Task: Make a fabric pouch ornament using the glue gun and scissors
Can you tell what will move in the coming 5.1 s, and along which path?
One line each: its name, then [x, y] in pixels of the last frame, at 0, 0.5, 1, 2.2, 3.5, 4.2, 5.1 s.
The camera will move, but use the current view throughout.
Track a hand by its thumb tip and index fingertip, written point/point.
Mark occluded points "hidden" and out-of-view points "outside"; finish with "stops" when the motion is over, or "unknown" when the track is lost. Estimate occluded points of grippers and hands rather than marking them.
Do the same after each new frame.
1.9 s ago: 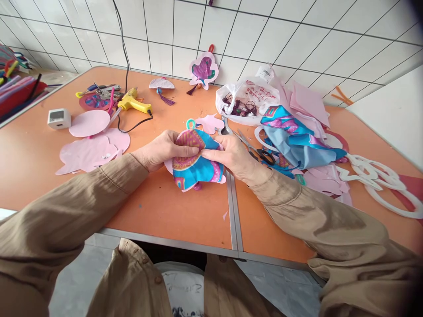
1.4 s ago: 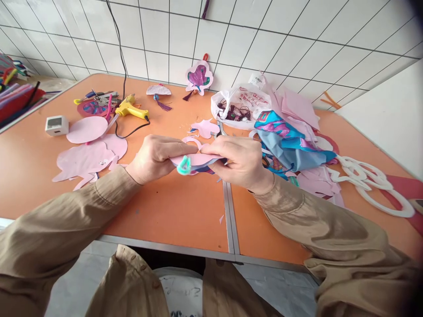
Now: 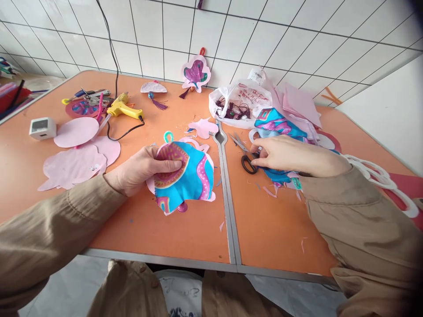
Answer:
black-handled scissors: [248, 156] [261, 156] hidden [216, 170] [215, 169] [212, 166] [209, 165]
left hand: [191, 166]/[182, 166] [195, 172]/[183, 177] [193, 164]/[180, 168] [188, 176]/[179, 176] [194, 177]/[184, 173] [193, 169]/[181, 172] [192, 168]/[180, 172]
right hand: [255, 159]/[255, 157] [253, 153]/[258, 150] [255, 174]/[226, 151] [216, 187]/[223, 175] [217, 181]/[230, 178] [214, 179]/[231, 176] [214, 176]/[229, 176]

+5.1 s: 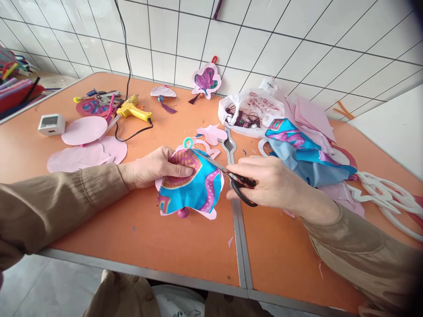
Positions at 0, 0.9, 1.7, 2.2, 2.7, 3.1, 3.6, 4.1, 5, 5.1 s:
black-handled scissors: [230, 174] [231, 175] [233, 175] [239, 173] [251, 178] [240, 177] [240, 175] [246, 177] [238, 174] [237, 174]
right hand: [224, 185]/[240, 187] [227, 183]/[239, 187] [232, 187]/[243, 184] [239, 184]/[256, 184] [253, 189]/[274, 189] [240, 186]/[263, 187] [241, 183]/[255, 186] [253, 185]/[275, 192] [239, 181]/[244, 179] [238, 182]/[246, 181]

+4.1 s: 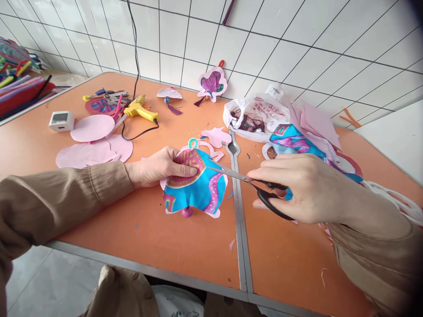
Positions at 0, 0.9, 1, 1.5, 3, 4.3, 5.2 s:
blue and pink fabric pouch ornament with tassel: [196, 181] [195, 182] [195, 182] [195, 186] [193, 190] [193, 191] [197, 182]
black-handled scissors: [250, 180] [242, 177] [241, 177] [236, 177] [233, 181] [241, 176] [234, 166]
left hand: [206, 177]/[194, 177] [206, 179]/[193, 176] [206, 178]/[193, 176] [206, 183]/[192, 180] [206, 189]/[199, 186] [206, 187]/[194, 184] [206, 174]/[189, 177]
right hand: [257, 188]/[279, 196] [243, 184]/[248, 182] [242, 185]/[250, 184] [235, 190]/[244, 185] [227, 195]/[247, 195] [235, 185]/[249, 190] [236, 177]/[229, 184]

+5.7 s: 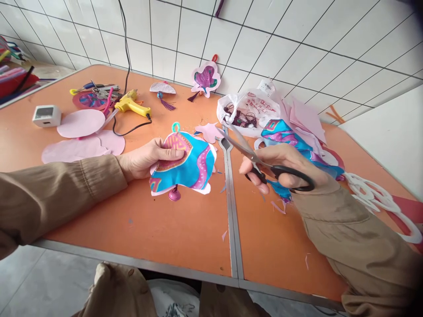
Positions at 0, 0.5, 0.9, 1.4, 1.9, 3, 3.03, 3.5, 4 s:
blue and pink fabric pouch ornament with tassel: [183, 163] [185, 166] [190, 173] [194, 184] [199, 204] [170, 172] [169, 172] [168, 172] [171, 181]
black-handled scissors: [259, 162] [248, 149] [226, 149] [238, 143] [245, 139] [239, 175] [239, 175] [239, 177] [241, 181]
left hand: [190, 154]/[189, 164] [193, 153]/[188, 160] [198, 164]/[185, 169] [193, 174]/[185, 179] [194, 197]/[194, 183] [176, 166]/[154, 173] [176, 165]/[154, 172] [177, 166]/[153, 172] [178, 179]/[175, 174]
right hand: [282, 182]/[244, 174] [248, 166]/[232, 157] [213, 168]/[215, 154] [228, 160]/[224, 152] [244, 156]/[228, 147] [242, 182]/[231, 175] [243, 183]/[232, 176] [241, 186]/[234, 181] [239, 194]/[233, 189]

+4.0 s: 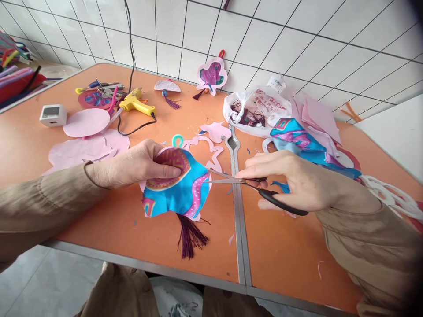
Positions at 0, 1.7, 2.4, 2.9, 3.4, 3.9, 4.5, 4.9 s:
blue and pink fabric pouch ornament with tassel: [176, 182] [175, 193] [177, 192] [178, 189] [179, 186] [180, 180] [180, 181] [181, 177]
left hand: [184, 181]/[180, 176] [192, 191]/[179, 187] [190, 188]/[178, 185] [194, 185]/[170, 184] [193, 184]/[177, 180] [188, 173]/[172, 176] [188, 175]/[176, 177] [187, 172]/[175, 174]
right hand: [248, 197]/[241, 192] [249, 207]/[232, 202] [249, 204]/[233, 201] [246, 199]/[234, 195] [249, 198]/[236, 194] [257, 200]/[241, 194] [247, 200]/[236, 195] [250, 201]/[238, 194]

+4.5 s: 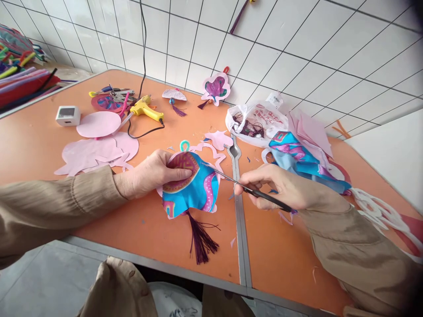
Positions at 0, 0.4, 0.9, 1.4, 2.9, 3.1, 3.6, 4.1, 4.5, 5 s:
black-handled scissors: [246, 188] [248, 189] [241, 186] [234, 184] [224, 182] stops

